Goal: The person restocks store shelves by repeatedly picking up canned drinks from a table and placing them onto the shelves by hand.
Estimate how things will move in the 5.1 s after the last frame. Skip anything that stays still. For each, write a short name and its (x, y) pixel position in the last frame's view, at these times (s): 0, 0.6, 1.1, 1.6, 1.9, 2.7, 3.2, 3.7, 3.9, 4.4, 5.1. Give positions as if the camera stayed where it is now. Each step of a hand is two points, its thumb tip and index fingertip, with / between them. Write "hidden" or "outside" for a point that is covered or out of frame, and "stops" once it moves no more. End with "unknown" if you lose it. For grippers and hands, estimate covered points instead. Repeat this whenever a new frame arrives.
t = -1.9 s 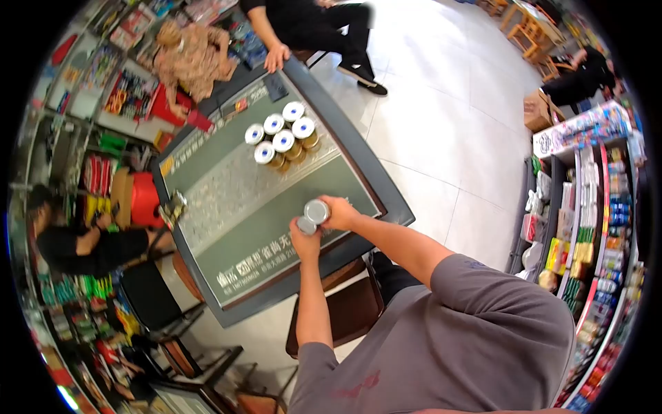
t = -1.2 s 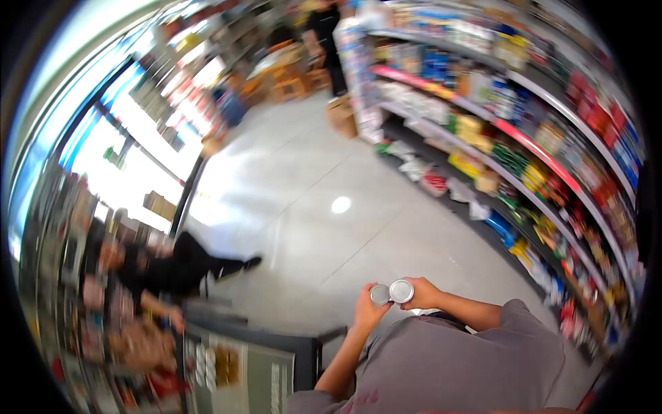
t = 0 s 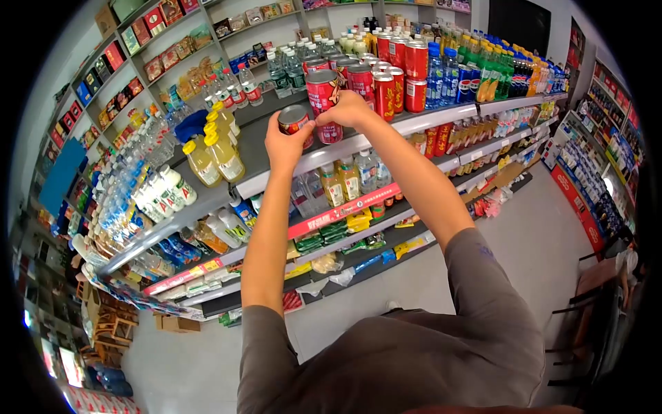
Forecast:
single red drink can: (296, 124) (307, 124) (333, 116) (340, 112) stops
stack of two red cans: (326, 106) (323, 96) (328, 89) stops
left hand: (312, 123)/(288, 114) (321, 124)/(297, 114) (344, 128)/(332, 106) (353, 121)/(335, 105) (354, 123)/(334, 107) (352, 126)/(334, 107) (348, 229)/(338, 213) (321, 344)/(315, 342) (309, 363)/(304, 361) outside outside
right hand: (320, 126)/(328, 113) (323, 111)/(334, 104) (341, 126)/(344, 113) (344, 141)/(356, 117) (347, 144)/(356, 120) (352, 147)/(356, 124) (382, 204)/(382, 204) (429, 312)/(435, 311) (390, 291)/(390, 291) (373, 325)/(374, 324) outside

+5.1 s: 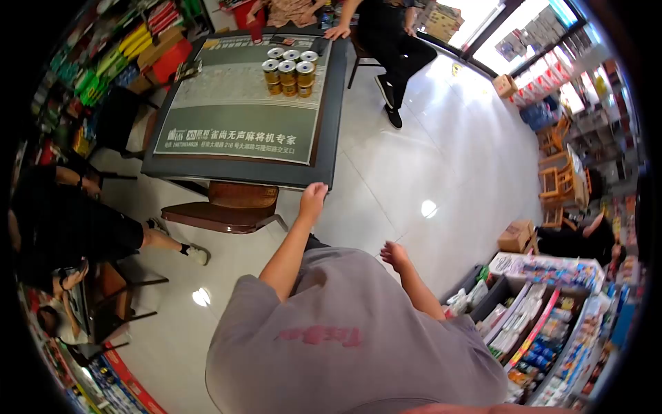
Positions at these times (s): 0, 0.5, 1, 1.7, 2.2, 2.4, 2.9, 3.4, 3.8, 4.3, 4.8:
stack of two gold cans: (305, 79) (305, 79) (304, 77) (293, 105) (361, 297) (412, 391) outside outside outside outside outside
left hand: (325, 188)/(323, 186) (301, 84)/(297, 93) (304, 70)/(299, 75) (311, 107)/(282, 121) (413, 261)/(338, 320) (443, 336)/(404, 402) outside outside outside outside outside
right hand: (386, 242)/(383, 246) (331, 80)/(326, 92) (310, 72)/(306, 82) (316, 99)/(294, 91) (429, 272)/(341, 266) (463, 347)/(390, 391) outside outside outside outside outside

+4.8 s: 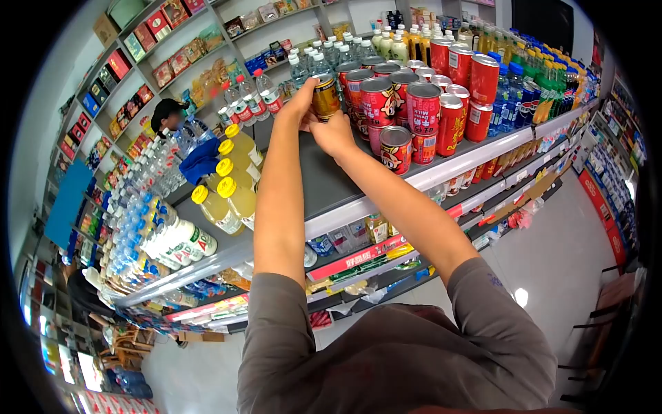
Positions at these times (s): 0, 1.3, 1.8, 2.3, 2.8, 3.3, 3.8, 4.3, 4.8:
left hand: (319, 80)/(321, 110) (314, 70)/(318, 104) (287, 130)/(283, 75) (214, 335)/(218, 274) (419, 373)/(423, 374) outside unknown
right hand: (312, 122)/(329, 112) (320, 123)/(334, 112) (398, 264)/(386, 253) (425, 319)/(423, 310) outside outside unknown

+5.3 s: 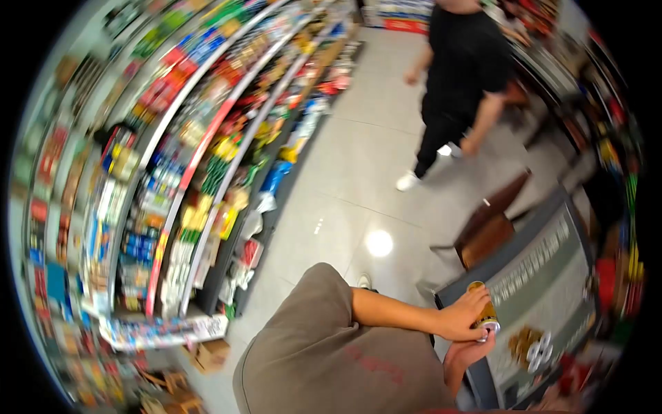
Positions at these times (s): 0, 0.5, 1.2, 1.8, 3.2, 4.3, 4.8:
stack of two gold cans: (483, 309) (353, 216) (243, 173) (147, 125) (144, 109) stops
left hand: (481, 332)/(488, 297) (352, 236)/(336, 197) (249, 177)/(228, 171) (152, 120)/(146, 127) (149, 104)/(146, 113) (131, 117)/(139, 112) (133, 115)/(140, 110)
right hand: (494, 332)/(487, 315) (371, 209)/(358, 204) (239, 159)/(242, 176) (157, 132)/(155, 125) (149, 120)/(148, 111) stops

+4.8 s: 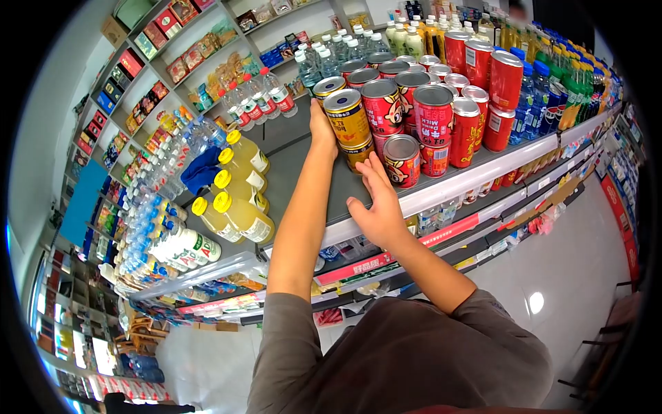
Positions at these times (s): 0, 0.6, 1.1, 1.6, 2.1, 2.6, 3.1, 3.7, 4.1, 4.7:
stack of two gold cans: (352, 129) (352, 130) (347, 115) stops
left hand: (314, 99)/(335, 95) (316, 104)/(339, 98) (319, 171)/(310, 161) (421, 359)/(415, 350) outside outside unknown
right hand: (354, 200)/(360, 164) (353, 198)/(357, 163) (364, 233)/(353, 214) (404, 356)/(397, 359) outside outside unknown

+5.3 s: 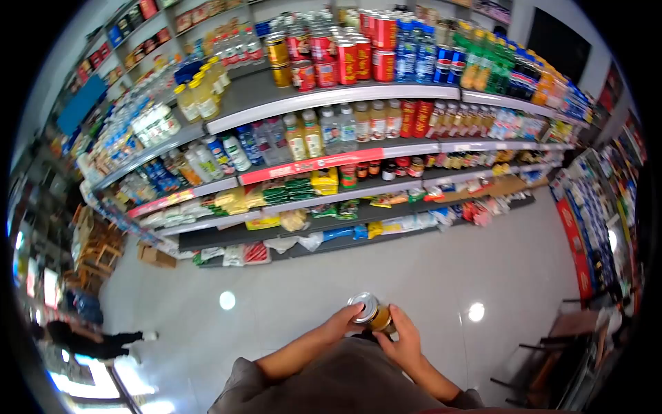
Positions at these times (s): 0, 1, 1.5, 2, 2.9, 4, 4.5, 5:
stack of two gold cans: (371, 313) (275, 80) (281, 67) (284, 70) (284, 75) (291, 71) hidden hidden
left hand: (360, 304)/(374, 309) (273, 81)/(262, 65) (288, 62)/(272, 50) (293, 67)/(270, 56) (265, 43)/(283, 44) (274, 227)/(274, 232) (317, 283)/(313, 283) (338, 389)/(335, 387)
right hand: (378, 333)/(392, 307) (265, 99)/(280, 80) (278, 88)/(288, 70) (279, 95)/(288, 75) (279, 101)/(289, 78) (280, 238)/(287, 236) (273, 350)/(276, 350) (225, 393)/(224, 390)

